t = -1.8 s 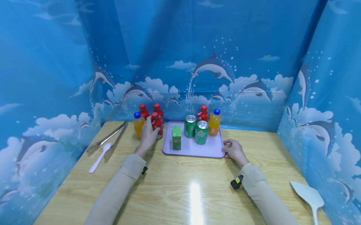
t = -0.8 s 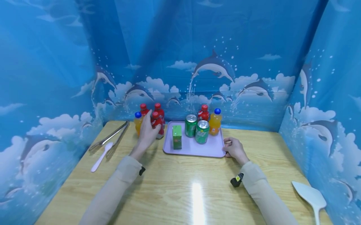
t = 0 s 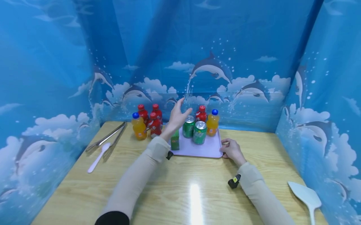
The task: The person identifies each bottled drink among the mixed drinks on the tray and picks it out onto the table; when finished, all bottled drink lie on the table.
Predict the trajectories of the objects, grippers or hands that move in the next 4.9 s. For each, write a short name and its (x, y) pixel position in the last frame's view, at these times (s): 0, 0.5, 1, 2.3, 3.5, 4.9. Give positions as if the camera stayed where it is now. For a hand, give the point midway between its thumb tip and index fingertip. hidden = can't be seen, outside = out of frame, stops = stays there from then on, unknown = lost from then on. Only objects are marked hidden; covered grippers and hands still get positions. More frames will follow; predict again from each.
red drink bottle: (201, 116) (201, 116) (201, 116) (202, 116) (201, 107) (190, 102)
left hand: (187, 102) (195, 107) (197, 111) (200, 115) (202, 104) (189, 97)

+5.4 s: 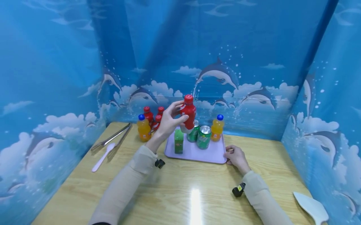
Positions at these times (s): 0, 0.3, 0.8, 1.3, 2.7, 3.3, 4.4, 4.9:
red drink bottle: (188, 114) (182, 118) (163, 124) (149, 131) (139, 140) stops
left hand: (186, 108) (180, 112) (160, 117) (146, 127) (137, 135) (137, 135) (170, 115) (199, 115)

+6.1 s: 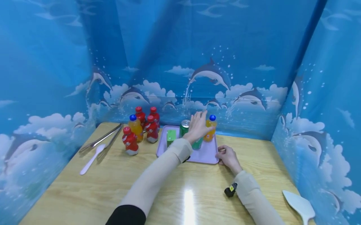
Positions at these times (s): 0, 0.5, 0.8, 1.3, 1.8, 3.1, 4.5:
orange drink bottle with blue cap: (210, 129) (210, 129) (210, 129) (211, 128) (212, 126) (214, 112) (189, 117)
left hand: (210, 119) (210, 120) (212, 121) (212, 123) (214, 119) (217, 103) (191, 107)

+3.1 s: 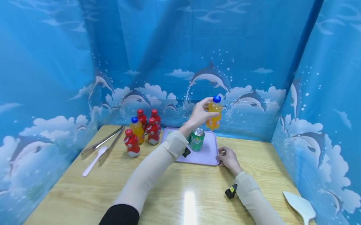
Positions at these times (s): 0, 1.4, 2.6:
orange drink bottle with blue cap: (214, 114) (190, 119) (151, 137)
left hand: (217, 105) (192, 108) (152, 129)

